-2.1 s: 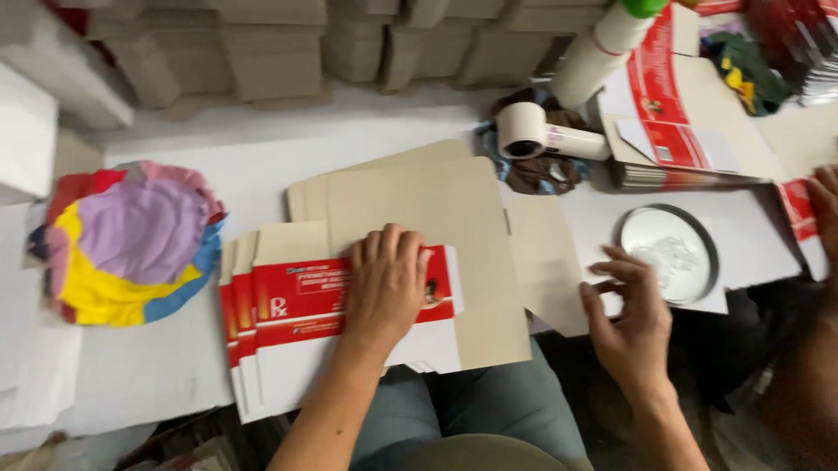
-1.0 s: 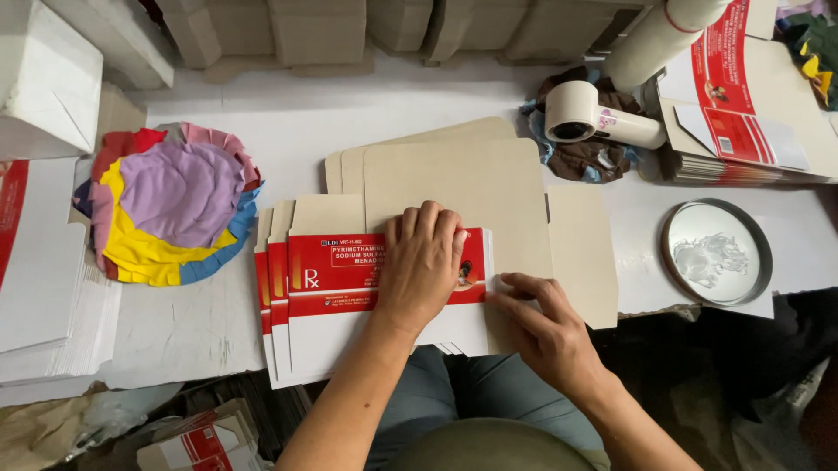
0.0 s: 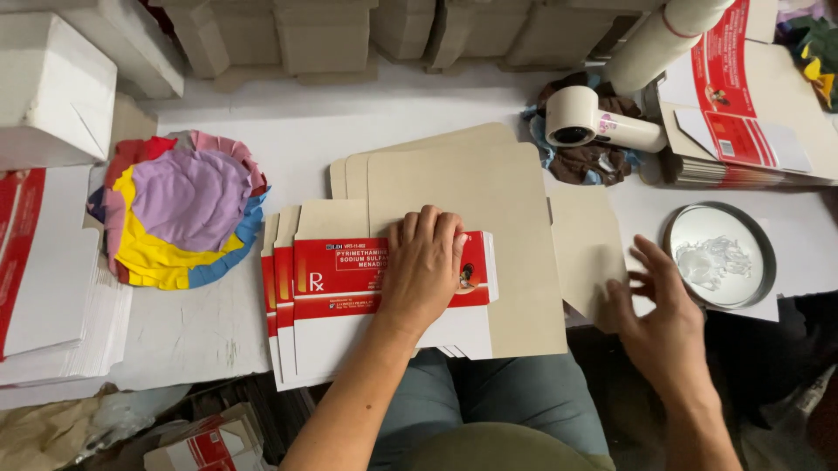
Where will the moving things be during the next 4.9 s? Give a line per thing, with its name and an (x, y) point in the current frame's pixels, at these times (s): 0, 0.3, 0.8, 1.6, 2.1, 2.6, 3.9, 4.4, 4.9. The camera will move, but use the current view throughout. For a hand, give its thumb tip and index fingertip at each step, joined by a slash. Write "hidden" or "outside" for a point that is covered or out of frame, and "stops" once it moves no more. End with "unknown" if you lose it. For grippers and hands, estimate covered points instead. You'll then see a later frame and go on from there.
red and white flat carton: (439, 258) (426, 254) (421, 260) (421, 260) (424, 251) (424, 251) hidden hidden hidden
left hand: (468, 237)/(456, 233) (467, 238)/(455, 231) (466, 236)/(454, 230) (477, 243)/(465, 222) (498, 303)/(481, 224) (489, 302)/(469, 226) (391, 264)/(354, 212) (398, 273)/(366, 217) (450, 242)/(440, 219)
right hand: (612, 287)/(641, 238) (579, 274)/(589, 213) (502, 264)/(500, 216) (481, 290)/(508, 213) (503, 231)/(526, 146) unknown

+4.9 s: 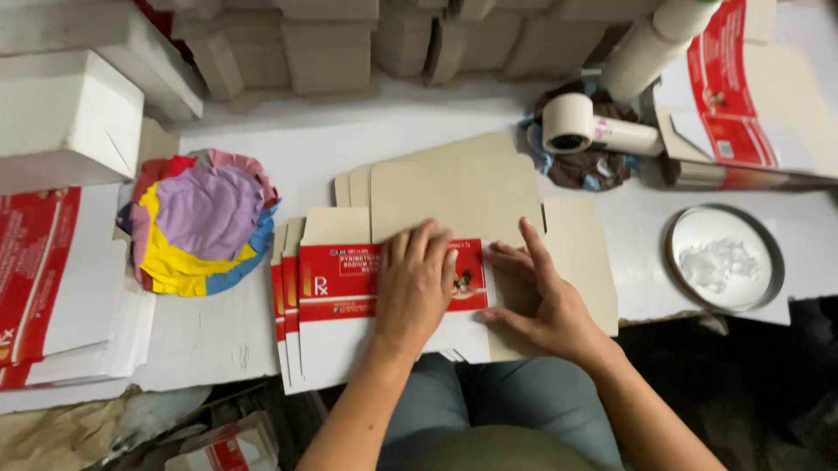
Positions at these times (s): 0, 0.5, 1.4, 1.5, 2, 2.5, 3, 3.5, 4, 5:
left hand: (454, 252)/(444, 230) (461, 258)/(446, 236) (462, 257)/(446, 238) (463, 258)/(446, 238) (461, 255)/(446, 237) (457, 257)/(447, 238) (455, 260)/(444, 241) (462, 266)/(446, 243) (478, 280)/(450, 244) (315, 228)/(288, 193)
right hand: (487, 318)/(525, 220) (497, 281)/(480, 246) (497, 344)/(490, 305) (494, 341)/(489, 299) (489, 342)/(492, 289) (625, 296)/(663, 242) (514, 282)/(532, 227) (494, 288)/(498, 233) (466, 339)/(499, 230) (497, 291)/(499, 235)

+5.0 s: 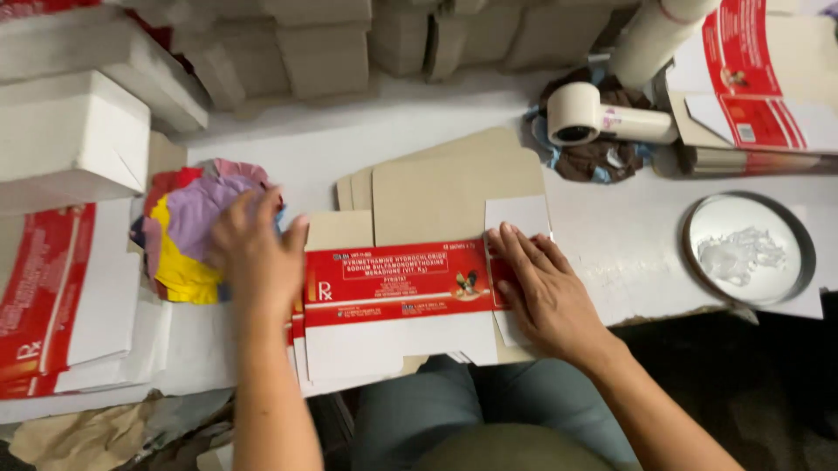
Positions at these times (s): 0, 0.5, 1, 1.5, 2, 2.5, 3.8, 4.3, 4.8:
red and white flat carton: (429, 262) (429, 262) (429, 262) (429, 262) (429, 262) (430, 266) hidden hidden (419, 247)
stack of folded cartons: hidden hidden hidden hidden (416, 266) (430, 269) (449, 268) (472, 243) (419, 250)
multicolored round cloth pad: (209, 229) (406, 289) (417, 308) (353, 317) (231, 249) (222, 233) stops
left hand: (317, 228)/(288, 194) (460, 274)/(456, 230) (481, 307)/(472, 293) (369, 324)/(388, 285) (330, 275)/(285, 239) (327, 283)/(260, 238) (310, 314)/(282, 274) (324, 295)/(323, 284) (323, 287)/(300, 275)
right hand: (501, 286)/(501, 228) (501, 285)/(505, 225) (510, 278)/(507, 223) (508, 275)/(503, 222) (506, 279)/(538, 213) (528, 267)/(577, 192) (533, 259)/(611, 144) (545, 255)/(583, 183) (514, 252)/(602, 167)

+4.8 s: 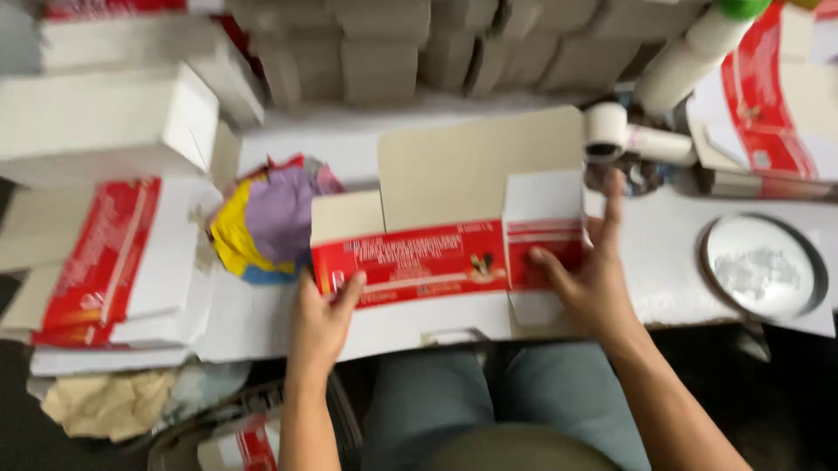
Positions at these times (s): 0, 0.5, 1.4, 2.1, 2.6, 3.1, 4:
left hand: (358, 271)/(336, 260) (379, 259)/(358, 221) (394, 266)/(358, 224) (402, 273)/(386, 225) (404, 279)/(382, 230) (394, 279)/(371, 230) (290, 261)/(281, 229)
right hand: (540, 249)/(630, 172) (520, 253)/(541, 194) (476, 305)/(527, 202) (477, 288)/(509, 207) (492, 253)/(518, 158) unknown

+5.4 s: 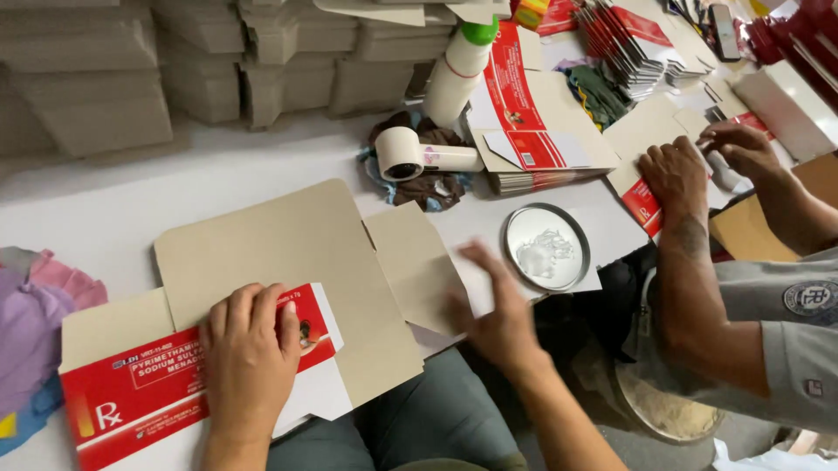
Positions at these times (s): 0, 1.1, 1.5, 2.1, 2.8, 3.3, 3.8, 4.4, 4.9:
red and white flat carton: (268, 321) (289, 315) (295, 314) (294, 316) (295, 312) (294, 314) (266, 329) (267, 321) (272, 322)
left hand: (292, 309)/(278, 291) (309, 301)/(286, 281) (308, 305)/(284, 285) (307, 306)/(285, 287) (309, 304)/(286, 287) (298, 307)/(286, 288) (295, 309)/(283, 292) (328, 315)/(287, 289) (355, 344)/(318, 280)
right hand: (445, 303)/(468, 248) (421, 319)/(421, 282) (344, 314)/(314, 288) (363, 342)/(325, 318) (383, 366)/(345, 351) (460, 299)/(468, 242) (350, 313)/(324, 272) (319, 380)/(335, 259) (338, 318)/(326, 194)

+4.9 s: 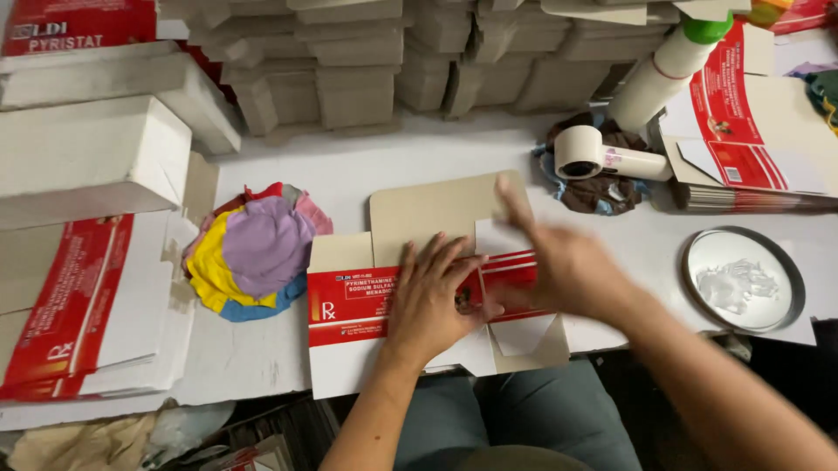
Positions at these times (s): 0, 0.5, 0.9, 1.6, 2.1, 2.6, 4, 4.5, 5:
left hand: (506, 320)/(482, 257) (495, 317)/(471, 260) (464, 293)/(447, 247) (355, 279)/(342, 241) (390, 295)/(366, 249) (469, 264)/(458, 250) (474, 266)/(459, 259) stops

